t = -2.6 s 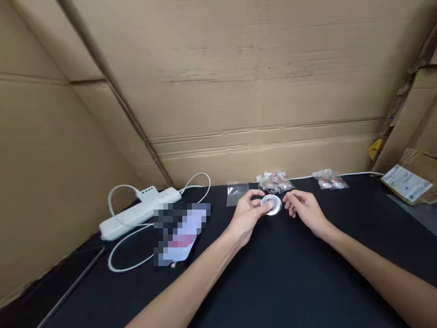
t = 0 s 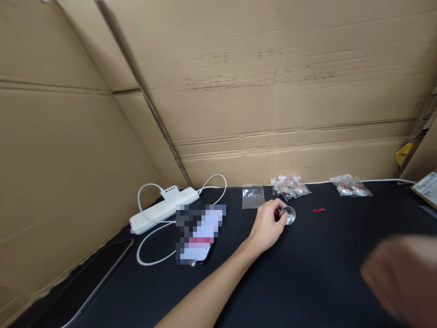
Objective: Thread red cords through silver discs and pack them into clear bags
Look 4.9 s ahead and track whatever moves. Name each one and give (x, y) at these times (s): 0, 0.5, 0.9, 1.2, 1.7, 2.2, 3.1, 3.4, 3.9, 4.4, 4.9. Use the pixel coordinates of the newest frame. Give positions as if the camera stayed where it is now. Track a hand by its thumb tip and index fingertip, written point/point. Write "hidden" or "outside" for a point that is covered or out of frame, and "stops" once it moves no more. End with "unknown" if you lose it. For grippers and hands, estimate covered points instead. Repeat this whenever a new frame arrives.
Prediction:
silver disc: (287, 215) (288, 215) (275, 202) (280, 204) (287, 206) (289, 208) (294, 212) (294, 213) (296, 218) (294, 215) (293, 215)
silver disc: (289, 216) (293, 219) (303, 214) (303, 212) (305, 212) (305, 212) (305, 212) (305, 212) (305, 212) hidden hidden
red cord: (318, 210) hidden hidden hidden (309, 210) (309, 203) (308, 200) (311, 201) (309, 208) (307, 214) (304, 214)
left hand: (285, 213)/(289, 212) (290, 210)/(292, 210) (279, 206)/(281, 200) (279, 202)/(280, 205) (286, 203)/(285, 210) (291, 206)/(290, 210) (295, 208)/(294, 213) (295, 209)/(295, 215) (295, 211)/(296, 216) (295, 210)/(295, 214) (298, 215)/(296, 212)

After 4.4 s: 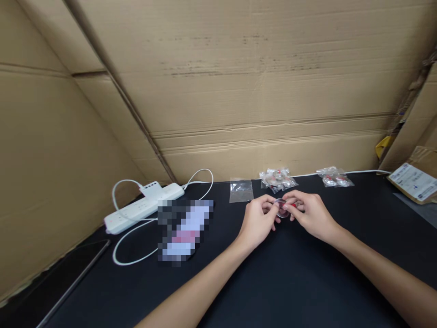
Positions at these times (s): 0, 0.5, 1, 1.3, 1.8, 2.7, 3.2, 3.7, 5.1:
silver disc: (281, 208) (280, 208) (282, 208) (282, 204) (283, 206) (286, 203) (287, 202) (285, 206) (270, 208)
red cord: (293, 206) (290, 206) (292, 205) (288, 207) (290, 203) (280, 207) (281, 204) (279, 206) (268, 210)
left hand: (282, 203)/(282, 206) (285, 208)/(283, 204) (288, 213)/(285, 204) (283, 201)/(284, 203) (286, 207)/(284, 207) (283, 204)/(281, 207) (282, 203)/(282, 207) (281, 202)/(278, 205) (263, 202)/(268, 203)
right hand: (284, 206)/(281, 204) (287, 207)/(281, 210) (288, 205)/(282, 207) (288, 204)/(281, 204) (286, 204)/(282, 205) (281, 211)/(278, 194) (282, 212)/(282, 195) (280, 216)/(280, 198) (304, 197)/(303, 200)

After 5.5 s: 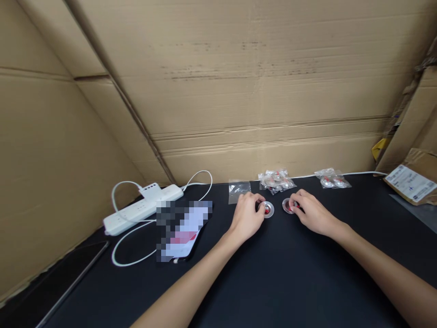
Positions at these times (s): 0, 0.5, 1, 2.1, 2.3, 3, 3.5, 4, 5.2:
silver disc: (289, 206) (284, 203) (278, 199) (278, 203) (279, 203) (281, 203) (278, 203) (276, 201) (281, 209)
red cord: (290, 207) (283, 202) (287, 194) (286, 202) (287, 201) (290, 205) (287, 203) (280, 204) (280, 208)
left hand: (263, 204)/(267, 202) (279, 201)/(284, 201) (277, 199)/(278, 200) (281, 206)/(285, 203) (281, 208)/(285, 203) (285, 210)/(289, 205) (282, 202)/(280, 201) (281, 202)/(277, 208) (281, 200)/(278, 207)
right hand: (294, 206)/(292, 210) (287, 199)/(285, 202) (293, 195)/(290, 196) (287, 203)/(282, 203) (286, 203)/(282, 204) (286, 204)/(282, 205) (284, 204)/(279, 204) (277, 212)/(274, 203) (283, 205)/(280, 205)

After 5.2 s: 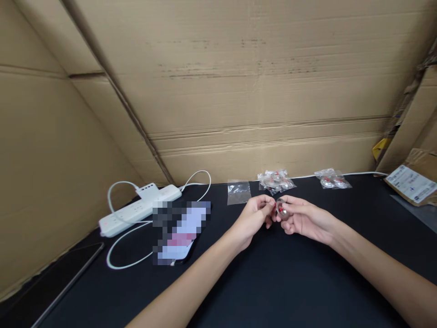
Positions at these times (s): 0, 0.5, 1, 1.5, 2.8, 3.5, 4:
silver disc: hidden (266, 211) (264, 209) (275, 210) (273, 200) (279, 198) (281, 201)
silver disc: (281, 210) (288, 197) (288, 198) (291, 193) (275, 195) (280, 196) (282, 199)
red cord: hidden (266, 213) (263, 209) (275, 211) (268, 206) (282, 204) (282, 204)
red cord: (280, 210) (288, 196) (288, 197) (291, 193) (277, 192) hidden hidden
left hand: (281, 201)/(278, 208) (263, 197)/(263, 199) (268, 209)/(267, 208) (279, 202)/(278, 208) (270, 193)/(273, 192) (273, 193)/(278, 198) (280, 197)/(278, 198)
right hand: (283, 206)/(280, 206) (293, 191)/(286, 194) (293, 192)/(286, 196) (295, 186)/(289, 192) (283, 206)/(277, 188) (284, 206)/(278, 196) (281, 207)/(275, 201)

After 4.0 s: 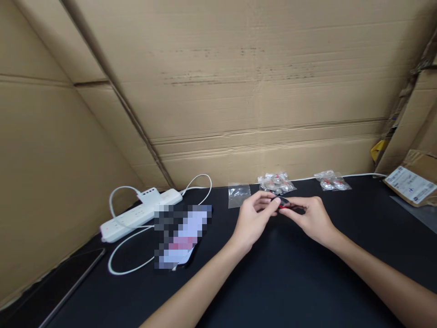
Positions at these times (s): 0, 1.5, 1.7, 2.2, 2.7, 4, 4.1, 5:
silver disc: (281, 203) (278, 212) (277, 214) (280, 205) (278, 205) (281, 204) (280, 205) (274, 213)
silver disc: (283, 201) (279, 211) (279, 212) (280, 204) (279, 204) (282, 203) (281, 204) (275, 212)
clear plastic bag: (239, 195) (239, 195) (239, 195) (239, 195) (247, 197) (275, 206) stops
left hand: (280, 199)/(278, 200) (285, 224)/(287, 202) (283, 224)/(289, 205) (274, 204)/(272, 187) (248, 202)/(240, 200) (278, 202)/(282, 196) (282, 205)/(285, 198) (285, 207)/(288, 197)
right hand: (282, 210)/(276, 204) (284, 212)/(280, 211) (283, 214)/(279, 213) (286, 206)/(284, 206) (284, 205)/(282, 205) stops

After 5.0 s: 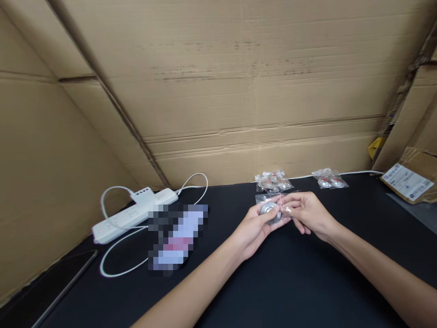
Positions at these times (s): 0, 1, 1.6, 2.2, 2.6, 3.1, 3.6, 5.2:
silver disc: (270, 212) (266, 206) (278, 209) (285, 222) (284, 217) (278, 218) (282, 222) (278, 209)
silver disc: (271, 211) (267, 205) (279, 209) (286, 221) (285, 216) (278, 217) (282, 221) (278, 208)
red cord: (279, 206) hidden hidden (286, 221) (282, 217) (279, 220) (280, 223) (277, 208)
clear plastic bag: (270, 208) (260, 202) (276, 205) (282, 217) (282, 215) (279, 214) (282, 221) (275, 208)
left hand: (282, 206)/(284, 196) (269, 195)/(272, 190) (275, 202)/(278, 199) (274, 200)/(276, 196) (267, 195)/(272, 199) (275, 201)/(277, 201) (280, 207)/(282, 215) (268, 195)/(271, 193)
right hand: (278, 207)/(277, 207) (279, 200)/(280, 200) (287, 199)/(288, 199) (288, 196)/(285, 189) (291, 195)/(287, 194) (283, 202)/(285, 192) (281, 208)/(285, 210) (281, 208)/(282, 210)

